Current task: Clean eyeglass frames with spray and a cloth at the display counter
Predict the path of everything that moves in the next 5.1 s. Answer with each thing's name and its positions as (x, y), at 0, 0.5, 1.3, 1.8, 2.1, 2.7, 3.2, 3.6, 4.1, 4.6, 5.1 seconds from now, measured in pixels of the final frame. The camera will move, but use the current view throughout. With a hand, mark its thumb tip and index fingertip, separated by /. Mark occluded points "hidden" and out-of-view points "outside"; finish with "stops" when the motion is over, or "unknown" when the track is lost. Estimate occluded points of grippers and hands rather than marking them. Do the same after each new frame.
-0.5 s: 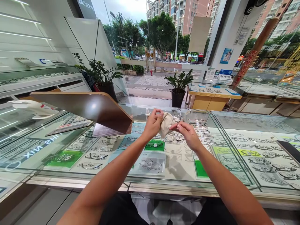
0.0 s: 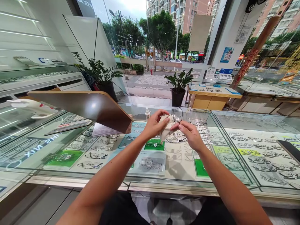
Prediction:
beige cleaning cloth: (166, 127) (167, 127) (172, 139) (175, 147) (184, 165) (181, 166) (183, 165) (182, 170) (180, 171) (189, 185) (191, 182)
thin round-rimmed eyeglasses: (177, 124) (180, 124) (201, 153) (201, 153) hidden hidden hidden hidden hidden hidden hidden
left hand: (169, 118)/(169, 115) (166, 114)/(167, 112) (175, 124)/(178, 126) (185, 147)/(184, 144) (188, 154)/(188, 150) (183, 149)/(178, 148) (179, 151)/(177, 152) (180, 151)/(178, 153) (178, 152)/(178, 154) (183, 170)/(173, 165) (181, 173)/(172, 173)
right hand: (179, 125)/(172, 131) (180, 122)/(177, 128) (202, 165)/(202, 174) (200, 153)/(199, 156) (192, 154)/(189, 155) (196, 156)/(192, 157) (195, 158)/(194, 157) (196, 159)/(194, 158) (189, 165)/(191, 168) (195, 171)/(201, 176) (199, 171)/(208, 177)

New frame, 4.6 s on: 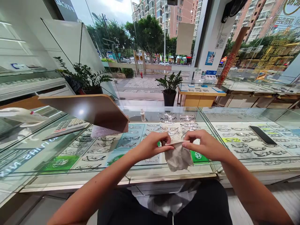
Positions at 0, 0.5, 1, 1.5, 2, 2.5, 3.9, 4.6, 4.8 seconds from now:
beige cleaning cloth: (178, 156) (180, 154) (178, 145) (175, 142) (172, 143) (167, 143) (167, 111) (166, 101) (167, 100)
thin round-rimmed eyeglasses: hidden hidden hidden hidden hidden hidden (184, 103) (172, 86) (171, 90)
left hand: (174, 148)/(167, 147) (173, 150)/(166, 152) (169, 133)/(166, 129) (170, 131)/(174, 133) (164, 131)/(166, 134) (160, 129)/(164, 130) (165, 99)/(160, 103) (168, 94)/(164, 96) (168, 92)/(167, 99)
right hand: (182, 145)/(187, 149) (185, 146)/(191, 150) (185, 142)/(191, 146) (182, 130)/(188, 136) (182, 131)/(185, 136) (181, 133)/(184, 138) (188, 96)/(187, 100) (171, 83)/(170, 88) (170, 85)/(169, 89)

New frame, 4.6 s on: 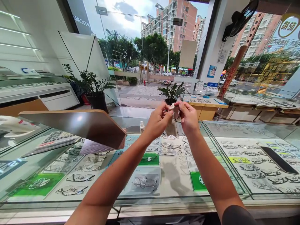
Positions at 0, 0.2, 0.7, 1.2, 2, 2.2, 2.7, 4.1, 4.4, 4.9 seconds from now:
thin round-rimmed eyeglasses: (179, 104) (178, 108) (177, 111) (177, 112) (175, 113) (176, 113) (176, 117) (175, 116) stops
left hand: (174, 112)/(170, 114) (174, 110)/(172, 118) (177, 113)/(176, 117) (177, 117)/(174, 115) (180, 117)/(176, 117) (178, 113)/(176, 115) (174, 117)/(176, 117) (175, 110)/(175, 114) (178, 118)/(178, 117) (174, 110)/(174, 117)
right hand: (178, 101)/(176, 104) (177, 103)/(175, 106) (177, 105)/(174, 107) (177, 104)/(175, 107) (175, 105)/(173, 109) (175, 106)/(172, 109) (178, 107)/(176, 110) (176, 107)/(175, 109) (178, 106)/(177, 108) (176, 106)/(175, 107)

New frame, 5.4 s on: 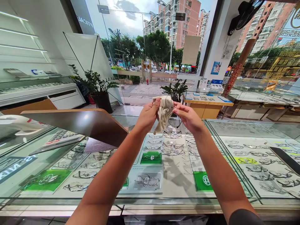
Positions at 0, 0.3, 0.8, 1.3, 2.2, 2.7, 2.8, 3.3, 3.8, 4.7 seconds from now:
beige cleaning cloth: (164, 111) (165, 111) (164, 112) (166, 112) (165, 117) (165, 116) (163, 117) (154, 110) (151, 109) (147, 107)
thin round-rimmed eyeglasses: (173, 115) (170, 116) (171, 119) (174, 117) (174, 118) (173, 117) (172, 117) (181, 109) (182, 106) (171, 103)
left hand: (161, 98)/(168, 104) (165, 100)/(173, 105) (171, 105)/(170, 109) (175, 113)/(171, 109) (175, 113)/(170, 112) (173, 113)/(169, 108) (171, 107)/(167, 109) (151, 92)/(152, 94) (163, 105)/(160, 103) (171, 110)/(158, 96)
right hand: (173, 110)/(175, 113) (170, 115)/(169, 116) (168, 119)/(168, 121) (172, 114)/(175, 117) (171, 117)/(173, 120) (171, 115)/(174, 117) (169, 115)/(172, 118) (179, 107)/(180, 109) (183, 108)/(186, 112) (181, 115)/(186, 98)

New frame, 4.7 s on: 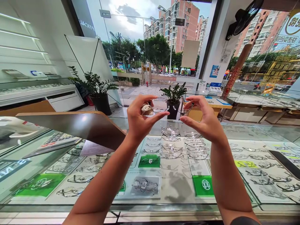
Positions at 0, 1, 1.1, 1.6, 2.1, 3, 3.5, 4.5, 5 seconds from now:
beige cleaning cloth: (147, 110) (147, 109) (147, 109) (147, 107) (147, 108) (148, 109) (146, 109) (153, 112) (160, 114)
thin round-rimmed eyeglasses: (171, 106) (170, 104) (170, 104) (171, 104) (171, 103) (170, 99) (166, 100) (172, 103) (174, 107)
left hand: (170, 114)/(157, 99) (168, 112)/(161, 96) (167, 111)/(161, 96) (165, 110)/(161, 96) (166, 110)/(160, 96) (165, 107)/(157, 91) (161, 106)/(152, 92) (167, 109)/(162, 95) (170, 113)/(170, 101)
right hand: (180, 119)/(186, 102) (183, 111)/(188, 100) (183, 111)/(188, 100) (184, 111)/(188, 100) (184, 111)/(186, 101) (183, 107)/(185, 95) (186, 104)/(185, 100) (190, 103)/(186, 100) (177, 111)/(176, 113)

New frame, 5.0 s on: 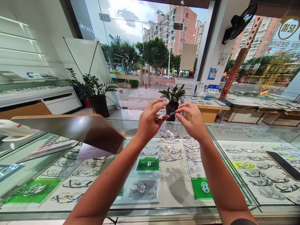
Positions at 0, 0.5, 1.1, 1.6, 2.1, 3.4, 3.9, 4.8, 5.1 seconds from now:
beige cleaning cloth: (159, 116) (156, 117) (155, 118) (158, 119) (158, 120) (151, 136) (151, 135) (157, 152) (156, 151)
thin round-rimmed eyeglasses: (173, 109) (172, 112) (172, 114) (176, 118) (170, 111) (180, 119) (178, 120) (169, 139) (169, 140)
left hand: (169, 116)/(169, 103) (169, 118)/(169, 106) (169, 120)/(168, 106) (172, 122)/(168, 102) (173, 116)/(170, 118) (168, 140)/(170, 140) (170, 136)/(171, 137) (169, 141)/(167, 143) (171, 143)/(169, 144)
right hand: (176, 114)/(175, 115) (176, 117)/(176, 118) (174, 118)/(174, 119) (178, 117)/(178, 118) (171, 119)/(168, 117) (181, 121)/(177, 117) (176, 119)/(174, 120) (170, 143)/(171, 145) (171, 143)/(172, 145)

